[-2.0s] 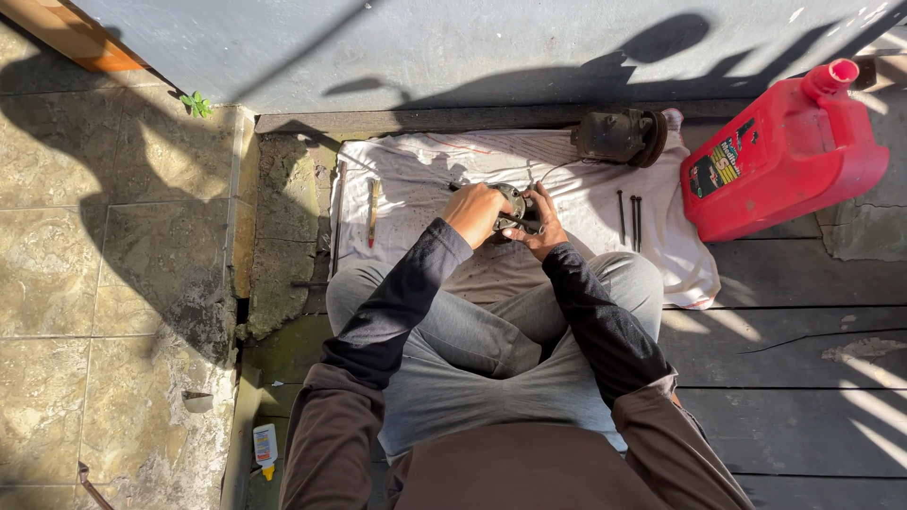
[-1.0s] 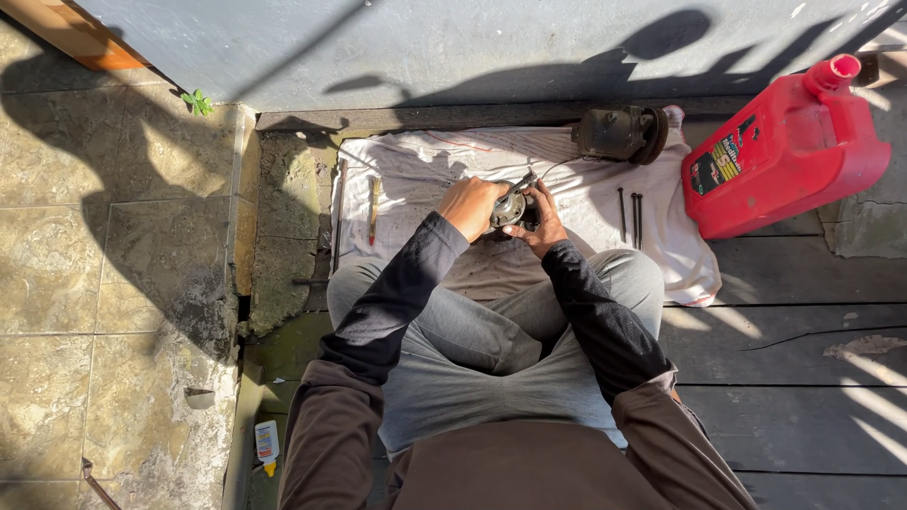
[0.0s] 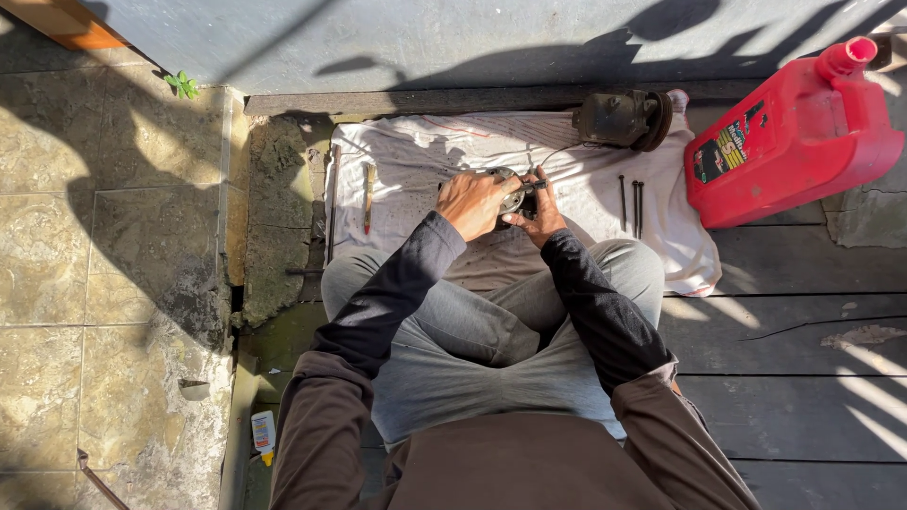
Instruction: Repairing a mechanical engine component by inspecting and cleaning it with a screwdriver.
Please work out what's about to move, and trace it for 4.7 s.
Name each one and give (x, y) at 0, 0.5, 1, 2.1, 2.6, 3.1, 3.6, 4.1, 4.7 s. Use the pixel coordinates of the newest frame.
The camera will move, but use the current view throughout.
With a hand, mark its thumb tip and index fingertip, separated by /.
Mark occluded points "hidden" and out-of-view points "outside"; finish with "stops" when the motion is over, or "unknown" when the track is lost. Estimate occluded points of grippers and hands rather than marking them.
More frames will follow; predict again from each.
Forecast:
Y-shaped socket wrench: (497, 191) (488, 190) (483, 193) (482, 183) (487, 180) stops
left hand: (495, 198)/(517, 178) (505, 197)/(498, 192) (531, 169)/(493, 198) (523, 183)/(497, 191) (514, 202)/(506, 198) (495, 201)/(501, 181) (490, 190)/(494, 158) (491, 187)/(475, 137) (488, 191)/(484, 137)
right hand: (498, 215)/(520, 174) (498, 218)/(520, 173) (497, 219)/(522, 174) (495, 215)/(521, 173) (500, 212)/(519, 174) (513, 203)/(515, 176) (534, 202)/(518, 173) (504, 215)/(512, 165) (493, 221)/(517, 164)

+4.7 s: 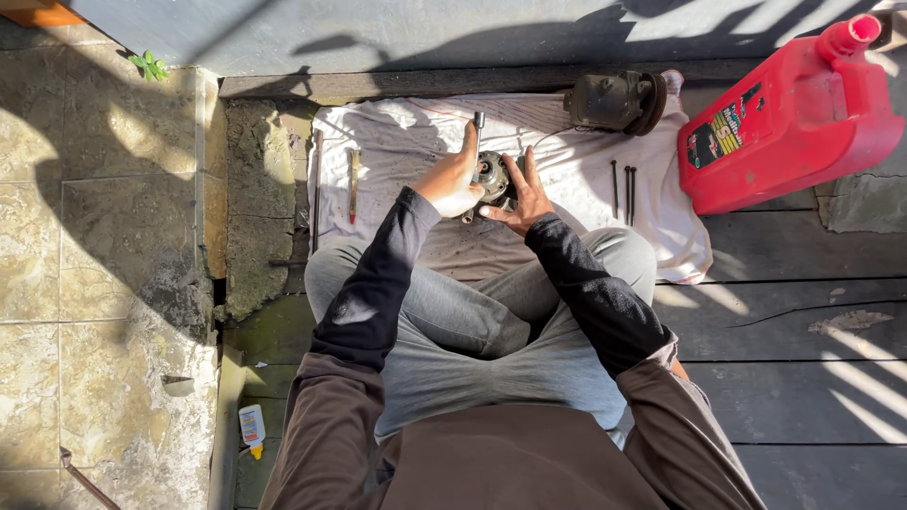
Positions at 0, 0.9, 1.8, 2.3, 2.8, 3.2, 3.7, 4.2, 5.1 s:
Y-shaped socket wrench: (473, 163) (484, 171) (476, 155) (468, 163) (469, 166) (468, 192) (455, 144) (455, 182) (476, 165)
left hand: (471, 181)/(467, 123) (475, 197)/(499, 126) (474, 159)/(486, 129) (470, 164)/(489, 140) (473, 172)/(479, 153) (471, 182)/(493, 172) (466, 143)/(468, 126) (471, 180)/(471, 166) (481, 179)/(475, 175)
right hand: (478, 211)/(503, 150) (478, 208)/(505, 152) (515, 196)/(502, 144) (510, 201)/(505, 152) (506, 199)/(504, 156) (503, 205)/(495, 154) (507, 202)/(494, 153) (507, 201)/(495, 152) (500, 198)/(489, 152)

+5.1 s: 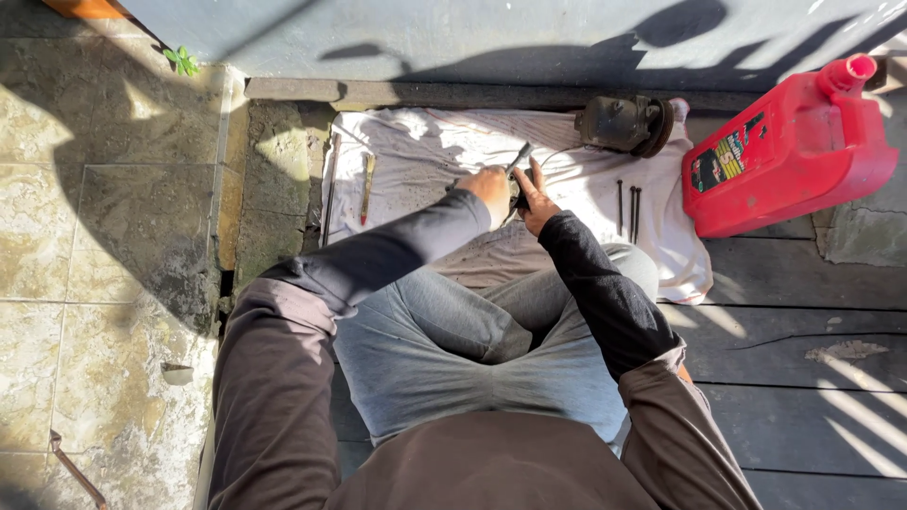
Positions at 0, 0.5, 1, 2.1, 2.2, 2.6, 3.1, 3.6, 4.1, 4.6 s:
Y-shaped socket wrench: (502, 176) (502, 171) (508, 177) (411, 213) (411, 210) (415, 204) stops
long black bolt: (621, 207) (621, 207) (621, 207) (621, 207) (621, 207) (621, 207) (621, 207) (630, 180) (526, 179) (515, 169)
left hand: (503, 190)/(497, 185) (487, 189)/(493, 168) (505, 188)/(505, 171) (414, 199)/(401, 184) (422, 192)/(413, 180) (483, 196)/(467, 165) (480, 211)/(464, 161) (479, 190)/(472, 171) (473, 187)/(471, 176) (473, 185)/(472, 174)
right hand: (519, 210)/(511, 165) (518, 213)/(513, 165) (520, 208)/(514, 159) (528, 210)/(517, 163) (529, 209)/(518, 160) (532, 205)/(548, 154) (629, 206)/(638, 201) (637, 196)/(640, 184) (543, 183)/(584, 138) (525, 191)/(546, 156)

